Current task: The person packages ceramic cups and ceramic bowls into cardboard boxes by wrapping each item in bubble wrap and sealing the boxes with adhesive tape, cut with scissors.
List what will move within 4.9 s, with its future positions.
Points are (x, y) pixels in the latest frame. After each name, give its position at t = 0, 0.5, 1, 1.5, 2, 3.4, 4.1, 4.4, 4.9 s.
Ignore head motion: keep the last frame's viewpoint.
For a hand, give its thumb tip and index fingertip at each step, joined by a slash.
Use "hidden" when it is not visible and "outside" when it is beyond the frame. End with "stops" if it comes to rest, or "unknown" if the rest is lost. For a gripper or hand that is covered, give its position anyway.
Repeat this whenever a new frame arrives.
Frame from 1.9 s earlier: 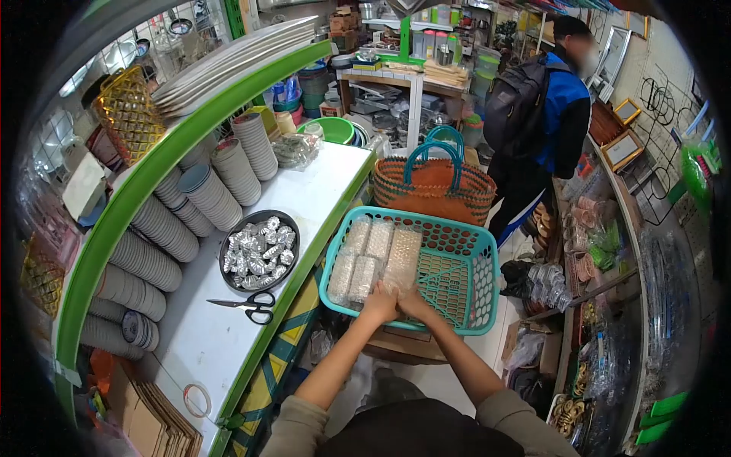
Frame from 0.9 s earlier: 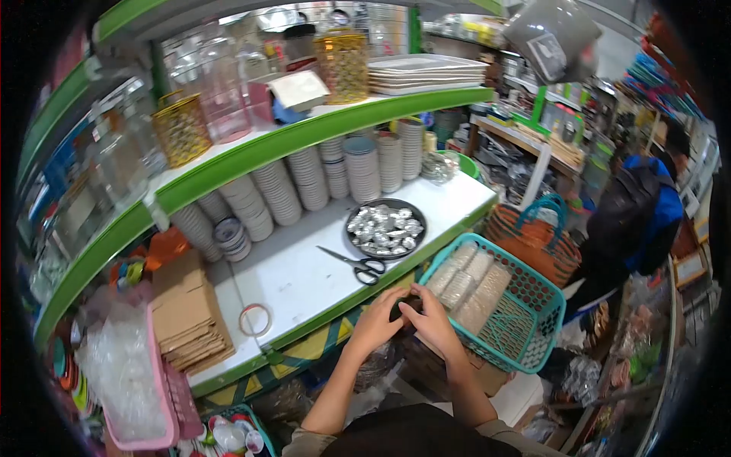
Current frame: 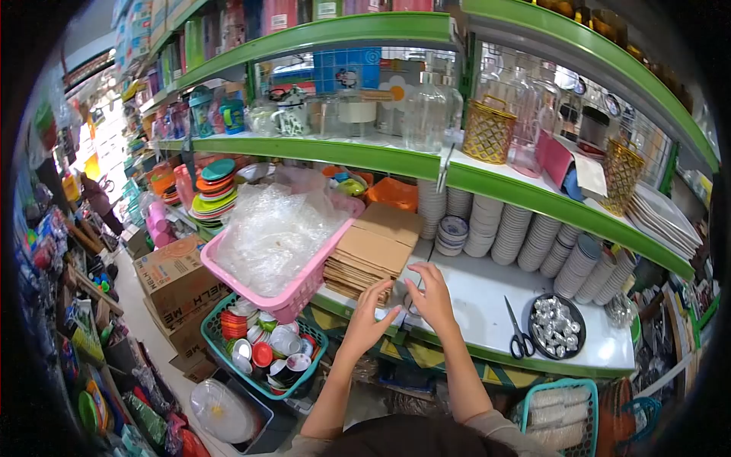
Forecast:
small brown cardboard box: (380, 238) (383, 234) (385, 231) (385, 245) (429, 280) (483, 310) (474, 317) stops
left hand: (399, 309)/(390, 283) (396, 308)/(378, 274) (394, 310)/(387, 279) (385, 292)/(367, 275) (387, 288)/(377, 273) (446, 309)/(457, 311) (454, 323)/(445, 305) (457, 332)/(451, 305) (457, 333)/(451, 306)
right hand: (407, 282)/(411, 268) (379, 269)/(382, 249) (393, 255)/(395, 245) (414, 284)/(412, 270) (491, 301)/(478, 297) (505, 327)/(513, 314) (477, 333)/(483, 321) (487, 330)/(489, 328) (488, 316)/(488, 315)

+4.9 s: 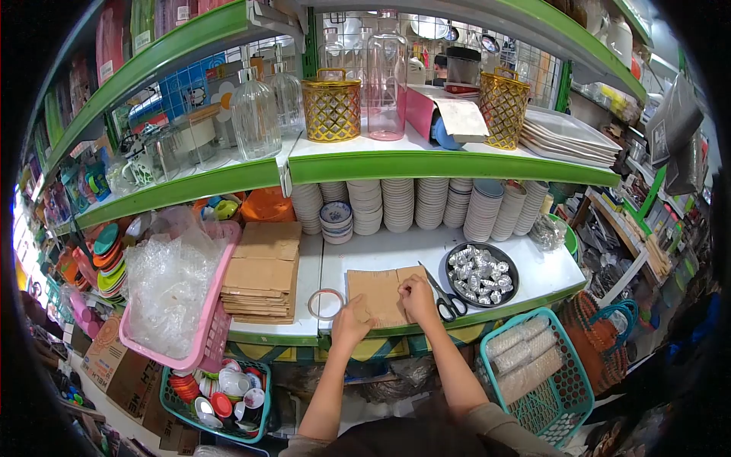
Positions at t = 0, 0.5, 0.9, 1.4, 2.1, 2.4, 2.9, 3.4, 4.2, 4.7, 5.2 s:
small brown cardboard box: (386, 296) (385, 296) (385, 296) (385, 297) (386, 295) (383, 294) (384, 292) (387, 284) stops
left hand: (376, 321)/(359, 296) (375, 321)/(359, 295) (374, 321)/(359, 295) (374, 321)/(359, 296) (374, 321)/(345, 295) (369, 310)/(344, 293) (368, 299)/(352, 293) (374, 301)/(353, 280) (380, 313)/(355, 277) (379, 314)/(355, 273) (383, 312)/(366, 276)
right hand: (402, 291)/(403, 290) (406, 296)/(405, 297) (403, 286)/(402, 286) (406, 297)/(406, 297) (404, 307)/(425, 286) (401, 301)/(429, 281) (406, 290)/(424, 283) (410, 290)/(423, 270) (395, 307)/(422, 271) (397, 303)/(426, 267) (404, 297)/(423, 268)

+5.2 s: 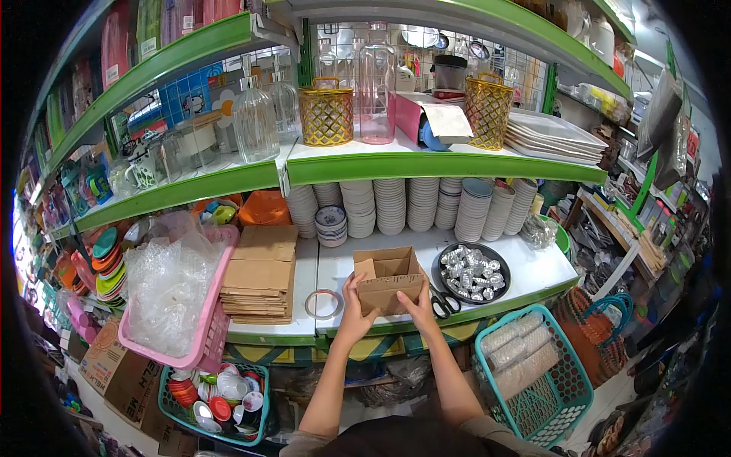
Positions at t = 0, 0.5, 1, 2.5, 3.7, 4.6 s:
left hand: (378, 309)/(361, 275) (384, 298)/(365, 278) (370, 283)/(360, 264) (367, 284)/(359, 278) (368, 298)/(365, 290) (368, 299)/(366, 288)
right hand: (398, 294)/(416, 266) (398, 292)/(413, 267) (413, 274)/(411, 267) (412, 277)/(408, 269) (408, 298)/(409, 285) (408, 295)/(409, 280)

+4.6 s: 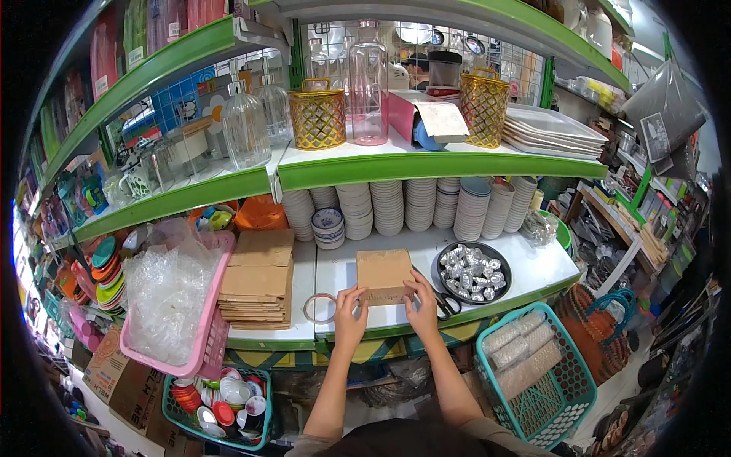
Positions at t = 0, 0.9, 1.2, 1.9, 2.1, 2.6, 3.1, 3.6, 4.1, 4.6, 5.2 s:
roll of clear adhesive tape: (321, 308) (327, 305) (350, 302) (373, 311) (376, 311) (377, 312) (377, 314) (375, 314) stops
left hand: (366, 303)/(364, 291) (337, 312)/(334, 306) (362, 309)/(355, 299) (388, 330)/(380, 304) (388, 326)/(375, 293) (389, 327)/(370, 291) (390, 330)/(364, 290) (391, 331)/(360, 291) (389, 332)/(357, 292) (389, 333)/(357, 293) (383, 331)/(353, 293)
right hand: (407, 298)/(407, 282) (405, 306)/(410, 281) (395, 309)/(395, 295) (386, 316)/(385, 297) (388, 312)/(391, 295) (388, 313)/(389, 293) (390, 313)/(392, 294) (387, 315)/(389, 297) (385, 316)/(388, 297) (382, 316)/(387, 294) (379, 320)/(385, 296)

